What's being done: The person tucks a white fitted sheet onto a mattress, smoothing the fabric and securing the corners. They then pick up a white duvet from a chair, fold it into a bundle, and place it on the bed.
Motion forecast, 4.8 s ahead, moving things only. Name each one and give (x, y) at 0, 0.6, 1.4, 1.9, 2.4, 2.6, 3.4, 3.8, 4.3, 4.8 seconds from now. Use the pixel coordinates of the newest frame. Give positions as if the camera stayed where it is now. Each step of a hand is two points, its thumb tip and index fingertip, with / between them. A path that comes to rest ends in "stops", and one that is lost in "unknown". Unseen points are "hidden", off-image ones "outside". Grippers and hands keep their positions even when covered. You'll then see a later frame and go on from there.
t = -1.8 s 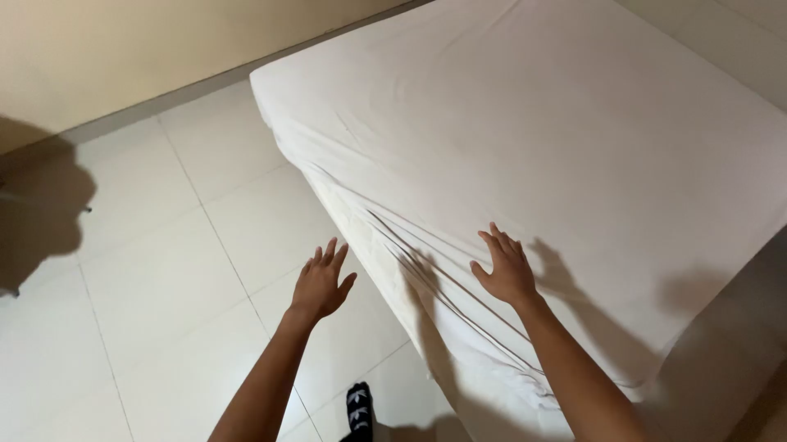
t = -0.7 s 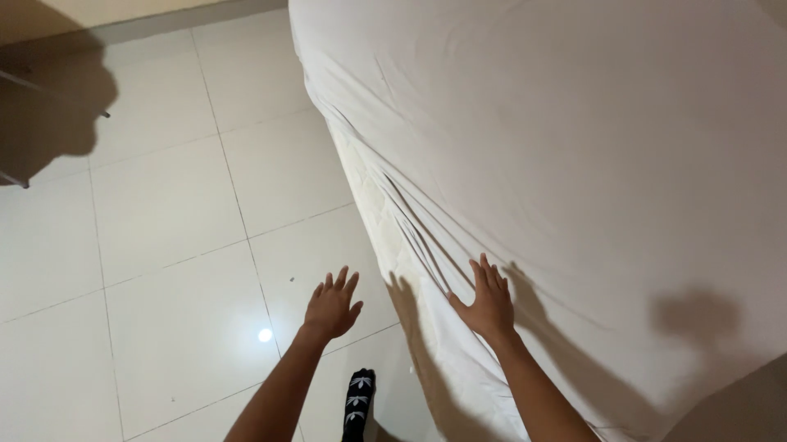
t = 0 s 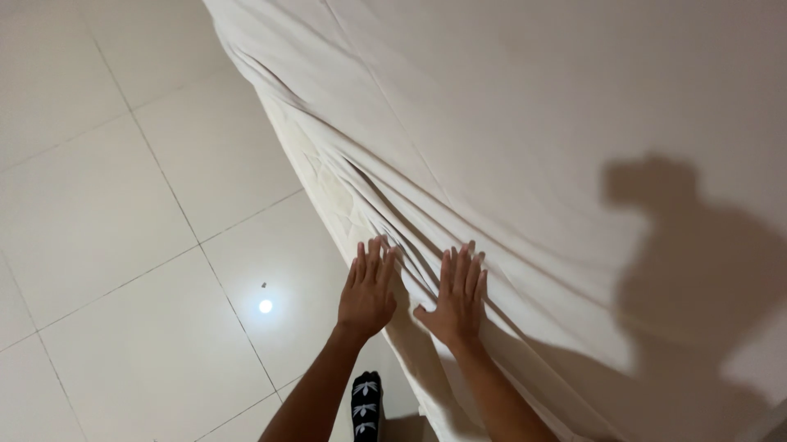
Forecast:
white fitted sheet: (535, 172) (522, 176) (501, 189) (525, 204) (616, 237) (637, 266) (634, 285) (614, 291) (634, 322) (699, 381)
left hand: (383, 291)/(389, 248) (418, 236)/(435, 205) (376, 262)/(383, 239) (407, 297)/(406, 260) (487, 384)/(512, 331) (509, 395)/(536, 343) (491, 384)/(514, 338) (494, 387)/(512, 336) (503, 387)/(520, 335) (508, 405)/(529, 359)
right hand: (416, 310)/(451, 251) (442, 274)/(462, 239) (426, 300)/(420, 260) (422, 325)/(446, 278) (503, 408)/(551, 341) (522, 410)/(565, 358) (535, 405)/(569, 373) (529, 400)/(566, 370) (525, 399)/(562, 360) (532, 428)/(554, 373)

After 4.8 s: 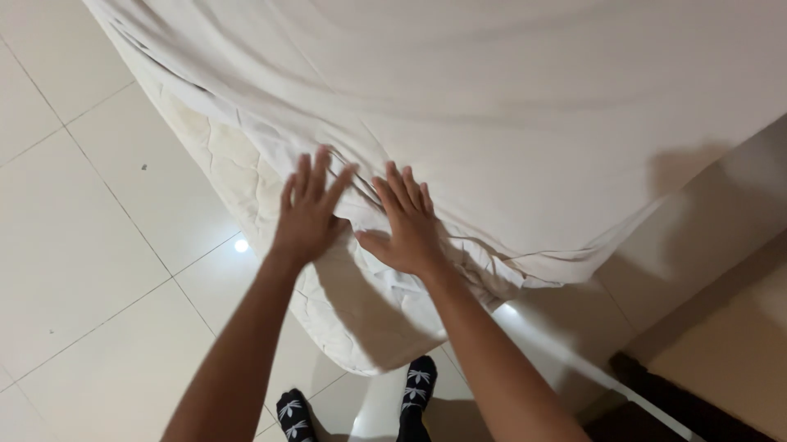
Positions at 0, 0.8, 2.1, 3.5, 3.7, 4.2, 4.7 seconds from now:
white fitted sheet: (449, 104) (483, 128) (459, 113) (427, 103) (427, 108) (418, 137) (432, 133)
left hand: (346, 225)/(351, 166) (453, 291)/(463, 276) (331, 217)/(344, 178) (277, 209)/(278, 185) (269, 238)/(269, 212) (361, 290)/(340, 245) (375, 274)/(393, 244)
right hand: (358, 237)/(377, 177) (494, 305)/(485, 269) (403, 289)/(421, 237) (408, 286)/(428, 238) (411, 289)/(430, 240) (408, 292)/(428, 244) (400, 304)/(428, 247)

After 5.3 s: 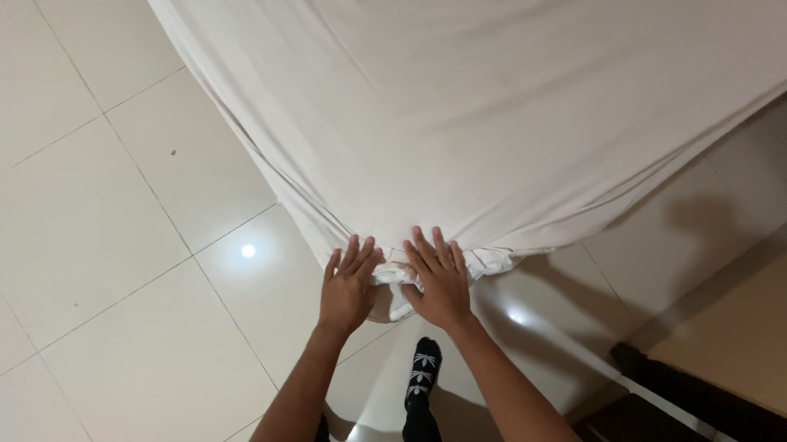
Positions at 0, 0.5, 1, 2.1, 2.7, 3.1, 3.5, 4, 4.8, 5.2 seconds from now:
white fitted sheet: (443, 110) (445, 126) (454, 132) (448, 142) (484, 134) (483, 166) (482, 176) (481, 205) (477, 203) (488, 204)
left hand: (370, 284)/(378, 251) (457, 307)/(461, 261) (468, 305)/(464, 263) (470, 304)/(466, 267) (476, 302)/(468, 268) (468, 299)/(473, 286) (463, 306)/(476, 301) (458, 311)/(462, 296) (454, 318)/(462, 303) (460, 300)/(463, 284)
right hand: (404, 287)/(405, 242) (484, 296)/(499, 243) (498, 289)/(506, 244) (512, 275)/(504, 242) (517, 263)/(511, 238) (525, 273)/(518, 246) (529, 296)/(521, 274) (478, 316)/(490, 301) (476, 326)/(476, 318) (454, 323)/(484, 291)

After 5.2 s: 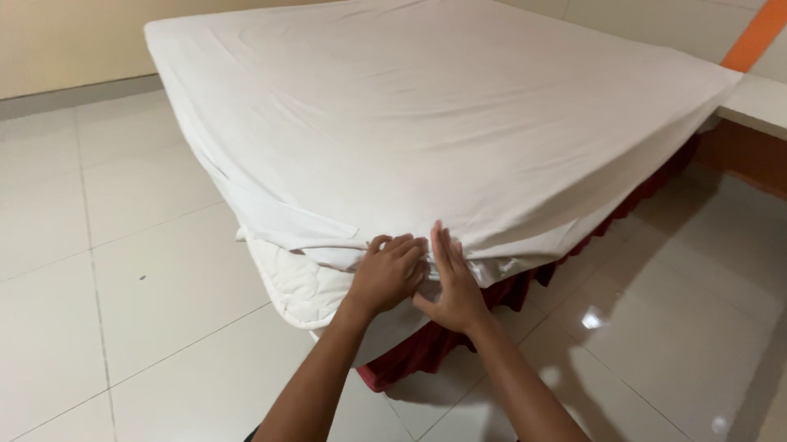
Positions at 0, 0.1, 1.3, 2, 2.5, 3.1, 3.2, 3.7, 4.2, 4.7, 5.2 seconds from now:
white fitted sheet: (418, 129) (419, 124) (398, 124) (403, 134) (391, 147) (399, 171) (399, 171) (395, 171) (393, 162) (397, 160) (398, 158)
left hand: (420, 269)/(421, 252) (415, 274)/(420, 243) (330, 273)/(328, 255) (319, 297)/(321, 292) (319, 352)/(319, 334) (321, 372)/(320, 357) (323, 376)/(321, 360) (331, 386)/(334, 369) (320, 389)/(321, 373) (332, 375)/(310, 354) (362, 333)/(361, 308)
right hand: (416, 294)/(436, 230) (410, 291)/(425, 231) (371, 266)/(372, 234) (365, 305)/(358, 292) (355, 362)/(351, 352) (353, 385)/(349, 373) (353, 391)/(351, 379) (346, 390)/(339, 380) (356, 392)/(351, 379) (370, 299)/(369, 267) (377, 313)/(378, 273)

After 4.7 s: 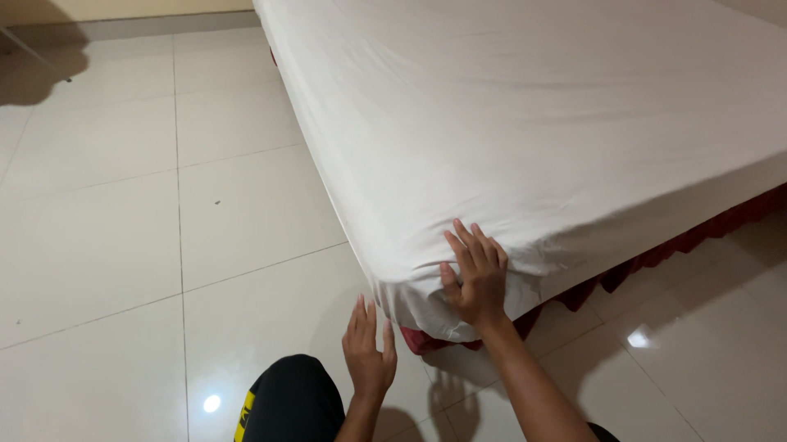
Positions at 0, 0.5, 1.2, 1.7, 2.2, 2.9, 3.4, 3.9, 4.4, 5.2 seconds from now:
white fitted sheet: (498, 129) (504, 126) (503, 122) (505, 123) (499, 112) (475, 91) (433, 80) (439, 84) (459, 77) (460, 81)
left hand: (387, 325)/(371, 301) (427, 293)/(433, 269) (404, 294)/(417, 279) (420, 312)/(423, 289) (455, 253)/(460, 225) (451, 247)/(454, 210) (436, 231)/(439, 213) (429, 226)/(428, 217) (420, 243)/(428, 229) (389, 203)/(396, 190)
right hand: (443, 262)/(447, 231) (446, 277)/(456, 238) (448, 310)/(441, 289) (472, 269)/(474, 242) (467, 256)/(469, 229) (457, 253)/(462, 213) (451, 234)/(448, 212) (446, 229)/(434, 211) (443, 234)/(436, 218) (408, 205)/(410, 193)

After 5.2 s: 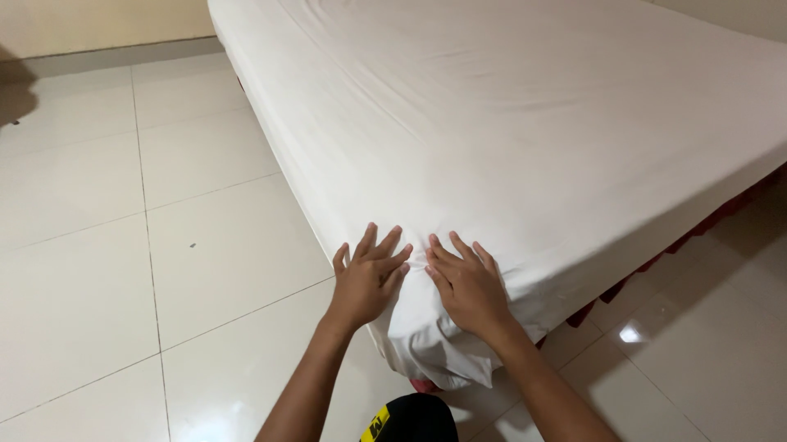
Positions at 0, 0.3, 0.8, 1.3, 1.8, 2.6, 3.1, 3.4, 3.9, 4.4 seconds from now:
white fitted sheet: (473, 135) (475, 136) (476, 136) (488, 136) (496, 145) (500, 134) (504, 131) (501, 131) (500, 128) (489, 125)
left hand: (407, 270)/(411, 253) (404, 263)/(406, 251) (397, 272)/(404, 261) (427, 284)/(422, 268) (485, 269)/(490, 259) (491, 285)/(492, 269) (507, 308)/(510, 286) (510, 314)/(520, 296) (508, 315)/(510, 303) (533, 289)/(548, 268)
right hand: (429, 272)/(426, 255) (432, 266)/(425, 259) (431, 284)/(423, 268) (496, 271)/(488, 257) (505, 267)/(497, 255) (543, 275)/(546, 252) (532, 281)/(524, 271) (541, 296)/(536, 278) (555, 291)/(540, 261) (570, 289)/(553, 256)

